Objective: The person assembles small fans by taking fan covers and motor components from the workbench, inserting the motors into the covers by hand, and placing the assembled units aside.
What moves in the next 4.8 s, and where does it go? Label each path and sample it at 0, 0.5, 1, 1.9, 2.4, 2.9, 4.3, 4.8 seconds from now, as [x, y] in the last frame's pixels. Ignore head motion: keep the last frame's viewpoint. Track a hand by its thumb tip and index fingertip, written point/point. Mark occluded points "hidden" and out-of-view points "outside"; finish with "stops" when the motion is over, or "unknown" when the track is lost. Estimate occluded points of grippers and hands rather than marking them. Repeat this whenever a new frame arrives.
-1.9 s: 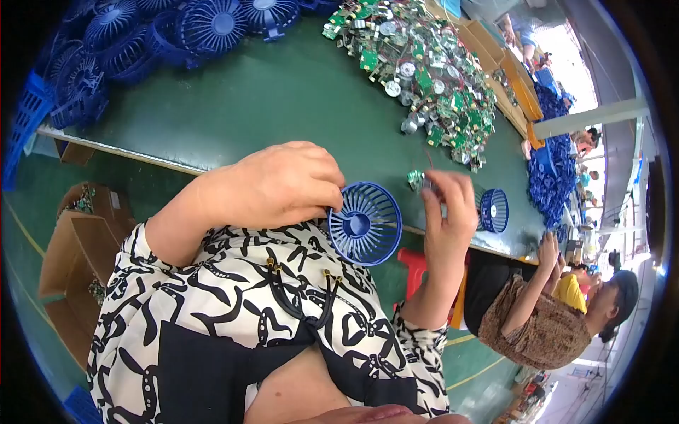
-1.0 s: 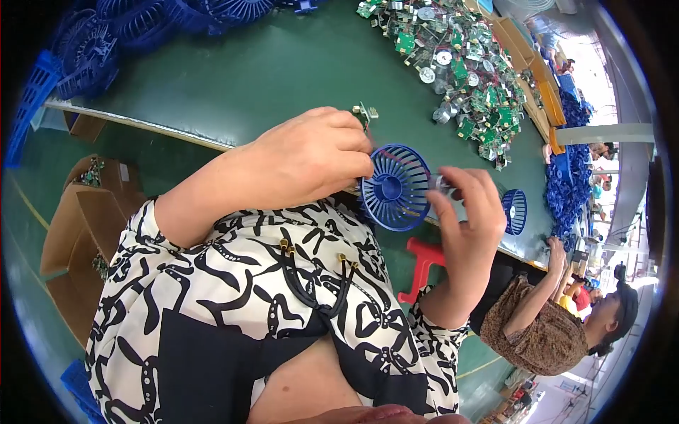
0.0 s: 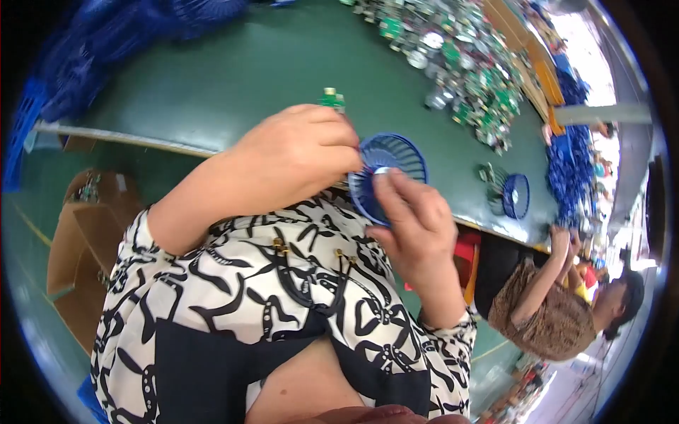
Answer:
blue fan cover: [387, 178] [514, 231] [538, 206] [575, 248] [575, 248] hidden hidden hidden
small motor with wired circuit board: [382, 174] [462, 201] [537, 206] [556, 227] hidden hidden hidden hidden
blue fan cover: outside outside outside outside outside [372, 106] [367, 72] [354, 145]
small motor with wired circuit board: hidden hidden hidden hidden hidden hidden [521, 84] [486, 128]
left hand: [337, 178]/[352, 164] [323, 152]/[343, 133] [279, 48]/[307, 25] outside outside [349, 141]/[402, 103] [318, 91]/[335, 54] [310, 95]/[308, 95]
right hand: [365, 229]/[379, 180] [407, 226]/[427, 199] [523, 218]/[528, 212] [469, 180]/[473, 172] [468, 179]/[472, 170] [470, 179]/[471, 172] [535, 52]/[524, 54] [422, 136]/[431, 131]

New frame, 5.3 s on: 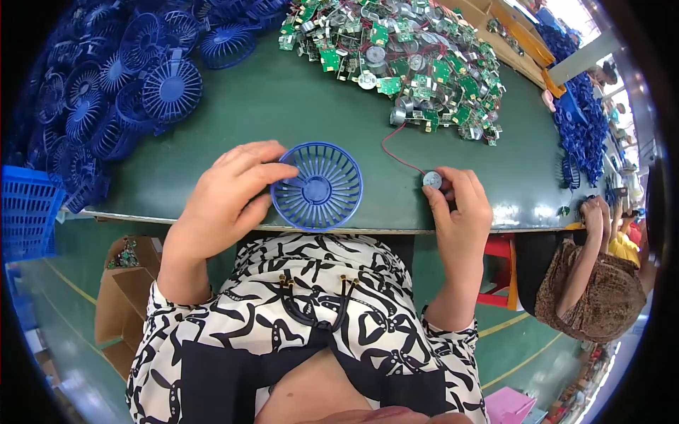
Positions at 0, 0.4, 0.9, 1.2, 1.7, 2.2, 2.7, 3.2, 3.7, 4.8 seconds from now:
blue fan cover: [316, 187] [356, 208] [345, 211] [335, 216] [315, 214] [318, 214] [330, 220] [526, 189] [536, 201] hidden
small motor with wired circuit board: [432, 181] [425, 168] [401, 192] [407, 194] [331, 212] [331, 213] [334, 215] [525, 192] [537, 202] hidden
blue fan cover: [172, 89] [172, 89] [172, 89] [172, 89] [172, 89] [172, 89] [172, 89] [173, 85] [242, 110] [331, 171]
left hand: [259, 195]/[286, 171] [314, 221]/[329, 204] [309, 226]/[321, 208] [313, 228]/[323, 212] [311, 227]/[316, 214] [311, 227]/[318, 213] [314, 231]/[320, 216] [178, 103]/[156, 61] [254, 148]/[274, 121] [287, 212]/[299, 195]
right hand: [427, 190]/[439, 176] [428, 179]/[436, 162] [417, 203]/[417, 189] [417, 207]/[419, 184] [367, 228]/[362, 202] [358, 229]/[362, 200] [353, 256]/[357, 215] [515, 204]/[528, 189] [505, 192]/[513, 171] [497, 116]/[491, 99]

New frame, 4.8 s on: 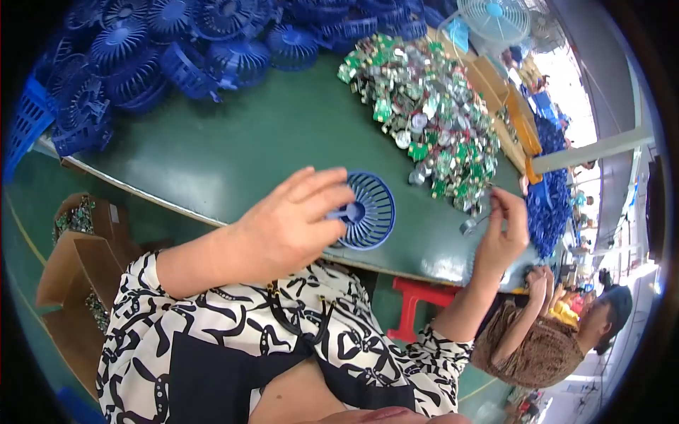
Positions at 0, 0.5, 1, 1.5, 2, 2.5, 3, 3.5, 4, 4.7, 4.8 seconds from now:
blue fan cover: [361, 210] [373, 229] [375, 246] [373, 246] [358, 241] [357, 244] [363, 247] [398, 256] [502, 248] [525, 250] [525, 250]
small motor with wired circuit board: [468, 226] [432, 234] [427, 231] [433, 242] [366, 243] [368, 242] [367, 242] [391, 242] [498, 247] hidden hidden
blue fan cover: [189, 70] [189, 70] [189, 70] [189, 70] [189, 70] [189, 70] [189, 70] [229, 82] [277, 100] [328, 165] [330, 165]
blue fan cover: [239, 61] [239, 61] [239, 61] [239, 61] [239, 61] [239, 61] [239, 61] [239, 61] [291, 59] [343, 118] [343, 118]
left hand: [316, 236]/[338, 226] [322, 227]/[340, 218] [320, 240]/[340, 233] [321, 242]/[340, 233] [323, 245]/[336, 235] [321, 243]/[336, 234] [324, 243]/[336, 234] [208, 110]/[245, 87] [264, 117]/[253, 110] [301, 208]/[319, 196] [309, 225]/[334, 207]
right hand: [494, 202]/[495, 190] [430, 238]/[443, 224] [421, 235]/[431, 221] [421, 247]/[433, 235] [362, 257]/[369, 232] [359, 254]/[374, 237] [355, 270]/[368, 232] [369, 277]/[385, 247] [485, 255]/[495, 247] [460, 119]/[466, 115] [458, 116]/[461, 116]

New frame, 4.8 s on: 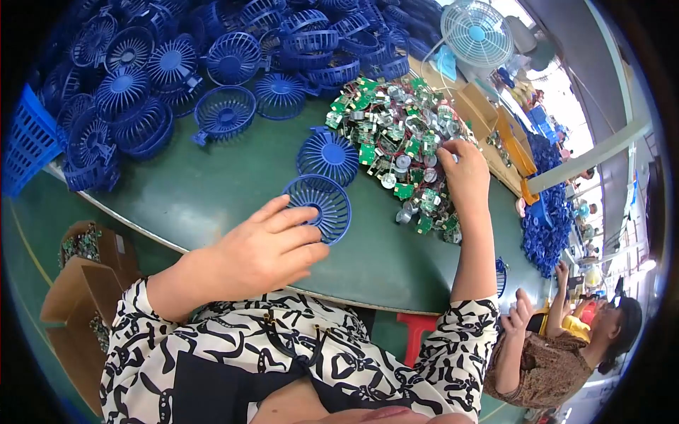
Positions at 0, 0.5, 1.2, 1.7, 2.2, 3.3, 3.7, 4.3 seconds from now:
blue fan cover: [316, 210] [315, 212] [309, 200] [314, 208] [348, 257] [381, 286] stops
small motor with wired circuit board: hidden hidden [450, 288] [450, 288] [497, 286] [385, 288] [377, 285] [377, 283]
left hand: [298, 266]/[318, 250] [295, 272]/[322, 248] [288, 249]/[310, 236] [294, 253]/[317, 241] [311, 270]/[326, 272] [338, 287]/[355, 277] [338, 288]/[351, 278] [325, 251]/[350, 234]
right hand: [442, 151]/[446, 150] [522, 174]/[515, 172] [516, 225]/[512, 226] [470, 283]/[469, 269] [479, 279]/[494, 273] [383, 298]/[391, 278] [373, 297]/[377, 276] [362, 315]/[373, 285]

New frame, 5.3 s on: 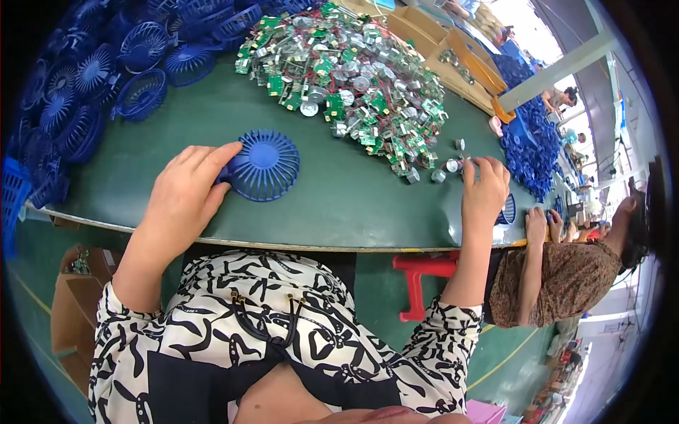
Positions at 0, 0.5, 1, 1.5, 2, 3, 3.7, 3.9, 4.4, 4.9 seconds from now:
blue fan cover: [262, 165] [244, 164] [241, 170] [289, 210] [291, 207] [293, 224] [299, 222] [319, 211] [496, 200] [491, 198]
small motor with wired circuit board: [438, 176] [440, 176] [448, 184] [387, 204] [385, 201] [290, 222] [282, 221] [311, 213] [497, 201] hidden
blue fan cover: [141, 95] [141, 95] [141, 95] [141, 95] [141, 95] [141, 95] [141, 95] [141, 95] [226, 144] [231, 147]
left hand: [218, 188]/[234, 147] [193, 170]/[200, 153] [213, 199]/[210, 163] [242, 227]/[250, 209] [235, 219]/[242, 203] [248, 230]/[252, 215] [210, 201]/[213, 176] [155, 129]/[153, 92] [231, 189]/[246, 161] [212, 193]/[215, 148]
right hand: [470, 164]/[477, 161] [475, 137]/[470, 139] [492, 171]/[487, 172] [410, 192]/[418, 175] [384, 191]/[400, 214] [289, 237]/[289, 213] [286, 264]/[278, 226] [300, 258]/[304, 218] [491, 199]/[496, 198] [480, 162]/[478, 162]

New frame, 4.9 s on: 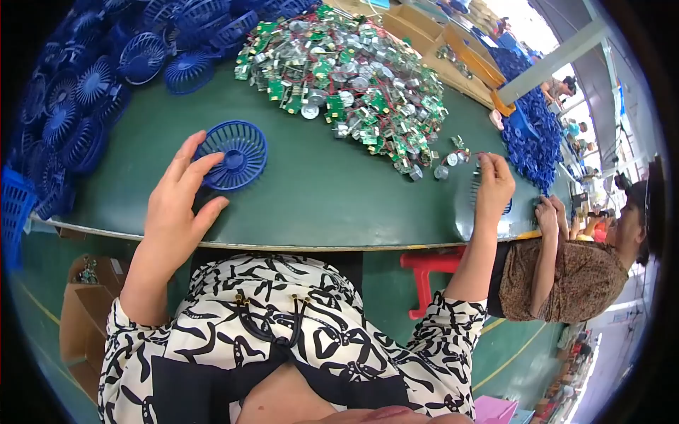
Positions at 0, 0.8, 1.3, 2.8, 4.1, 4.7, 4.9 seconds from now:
blue fan cover: [230, 155] [280, 241] [278, 239] [271, 228] [297, 210] [368, 187] [443, 175]
small motor with wired circuit board: [441, 172] [441, 172] [379, 196] [310, 225] [310, 201] [390, 183] [453, 180]
left hand: [213, 202]/[214, 157] [231, 247]/[236, 231] [231, 245]/[235, 229] [228, 236]/[229, 223] [53, 165]/[50, 159] [60, 149]/[53, 141] [55, 157]/[51, 149]
right hand: [483, 157]/[481, 158] [350, 140]/[346, 124] [349, 186]/[358, 180] [274, 245]/[271, 217] [284, 250]/[281, 214] [354, 219]/[359, 193] [425, 202]/[440, 178]

